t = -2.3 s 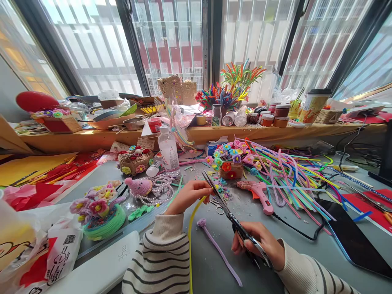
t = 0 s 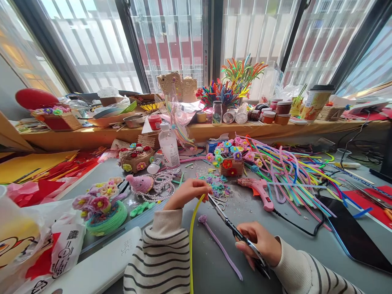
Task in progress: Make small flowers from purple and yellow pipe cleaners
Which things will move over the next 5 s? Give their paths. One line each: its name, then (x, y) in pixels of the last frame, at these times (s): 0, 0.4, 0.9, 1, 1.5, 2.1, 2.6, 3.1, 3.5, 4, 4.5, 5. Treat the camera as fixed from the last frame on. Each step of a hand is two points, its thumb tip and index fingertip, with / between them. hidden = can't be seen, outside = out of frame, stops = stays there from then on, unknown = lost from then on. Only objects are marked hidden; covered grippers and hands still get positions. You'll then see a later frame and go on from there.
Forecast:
large black-handled scissors: (236, 233) (244, 221) (293, 239) (292, 240) (288, 240) (292, 239) stops
long yellow pipe cleaner: (191, 241) (183, 226) (201, 165) (198, 165) (199, 185) (193, 179) stops
left hand: (212, 189)/(212, 194) (185, 165)/(189, 168) (165, 168)/(166, 167) (162, 169)/(163, 168) (194, 172)/(194, 170) (205, 190)/(207, 190) (209, 190)/(207, 191) (213, 180)/(213, 182) (217, 180)/(217, 183) (210, 175)/(210, 180) (220, 179)/(219, 187) (218, 177)/(217, 186)
right hand: (235, 251)/(243, 245) (246, 244)/(255, 243) (309, 268)/(313, 267) (310, 270)/(312, 267) (292, 257)/(293, 250) (218, 185)/(215, 183) (216, 187)/(212, 186) (216, 177)/(217, 187) (219, 175)/(219, 185) (223, 173)/(222, 183) stops

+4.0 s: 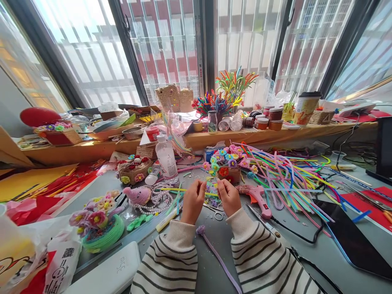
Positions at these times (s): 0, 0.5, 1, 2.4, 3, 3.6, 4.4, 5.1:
purple pipe cleaner flower with stem: (216, 254) (216, 254) (216, 254) (216, 254) (212, 253) (206, 219) (215, 206) (217, 210)
small yellow pipe cleaner piece: hidden hidden hidden (212, 186) (196, 183) (192, 179) (195, 178) hidden
left hand: (206, 184)/(206, 188) (216, 187)/(215, 195) (214, 186)/(213, 194) (210, 189)/(211, 192) (195, 179)/(194, 180) (192, 179)/(190, 179) (193, 180)/(194, 175) (195, 181)/(194, 173)
right hand: (219, 181)/(219, 192) (216, 183)/(216, 192) (218, 182)/(216, 191) (216, 181)/(215, 192) (195, 233)/(200, 225) (202, 203)/(203, 195) (207, 192)/(207, 188) (204, 193)/(205, 191)

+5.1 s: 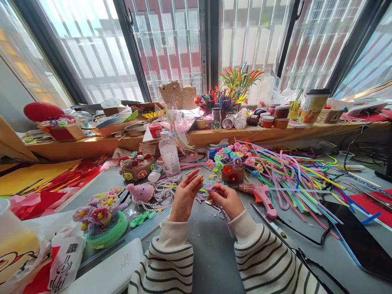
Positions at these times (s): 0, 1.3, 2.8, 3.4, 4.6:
purple pipe cleaner flower with stem: (222, 210) (226, 185) (223, 185) (227, 183) (219, 186)
left hand: (199, 179)/(198, 171) (213, 186)/(215, 182) (217, 189)/(218, 188) (216, 187)/(220, 184) (211, 185)/(212, 184)
right hand: (208, 192)/(209, 190) (216, 186)/(215, 186) (220, 187)/(220, 191) (219, 183)/(221, 189) (218, 188)/(214, 191)

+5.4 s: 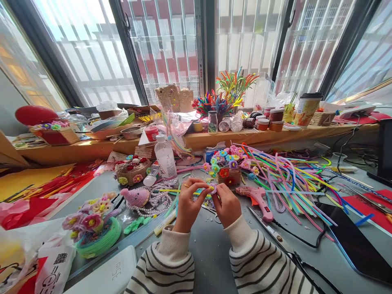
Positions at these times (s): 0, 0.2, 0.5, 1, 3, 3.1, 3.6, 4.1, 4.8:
large black-handled scissors: (290, 253) (290, 253) (290, 253) (290, 253) hidden (234, 224) (214, 219) (214, 227) (218, 225)
purple pipe cleaner flower with stem: (214, 190) (214, 189) (212, 190) (198, 226) (200, 235) stops
small yellow pipe cleaner piece: (211, 189) (211, 188) (208, 187) (197, 181) (203, 184) (202, 182) (195, 181) (197, 185) hidden
left hand: (209, 191)/(210, 188) (209, 191)/(211, 188) (206, 189)/(208, 187) (195, 183)/(194, 178) (201, 185)/(201, 184) (198, 184)/(198, 182) (194, 183)/(189, 180) (198, 185)/(194, 182) (200, 185)/(200, 190)
right hand: (213, 191)/(210, 194) (213, 192)/(210, 194) (212, 192)/(210, 194) (194, 236)/(193, 225) unknown

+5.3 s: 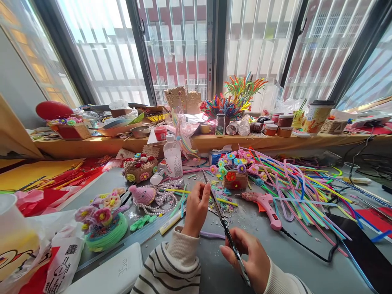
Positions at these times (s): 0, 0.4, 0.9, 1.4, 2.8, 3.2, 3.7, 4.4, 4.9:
large black-handled scissors: (226, 229) (226, 231) (225, 230) (225, 230) (228, 224) (230, 225) (230, 225) (232, 226) (233, 224)
right hand: (220, 252)/(227, 252) (219, 251)/(227, 252) (219, 254)/(225, 252) (219, 253)/(225, 252) (244, 253)/(231, 247) (247, 261)/(233, 250) (246, 262)/(233, 251) (244, 269)/(236, 253) (235, 248)/(237, 248)

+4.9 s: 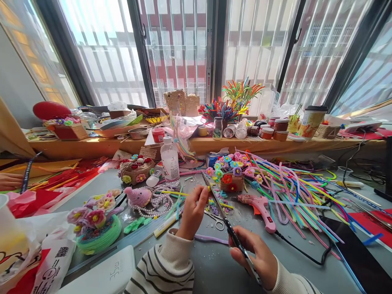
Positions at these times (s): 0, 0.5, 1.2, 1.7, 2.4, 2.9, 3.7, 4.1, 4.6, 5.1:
large black-handled scissors: (228, 226) (227, 228) (225, 227) (225, 228) (226, 228) (227, 229) (243, 231) (271, 250) (282, 250) (289, 254)
right hand: (229, 251)/(231, 251) (229, 256)/(230, 252) (239, 262)/(229, 254) (233, 255)/(228, 254) (235, 258)/(230, 254) (232, 258)/(231, 256) (241, 248)/(247, 250) (290, 281)/(292, 271) (298, 282)/(301, 269) (308, 278)/(315, 274)

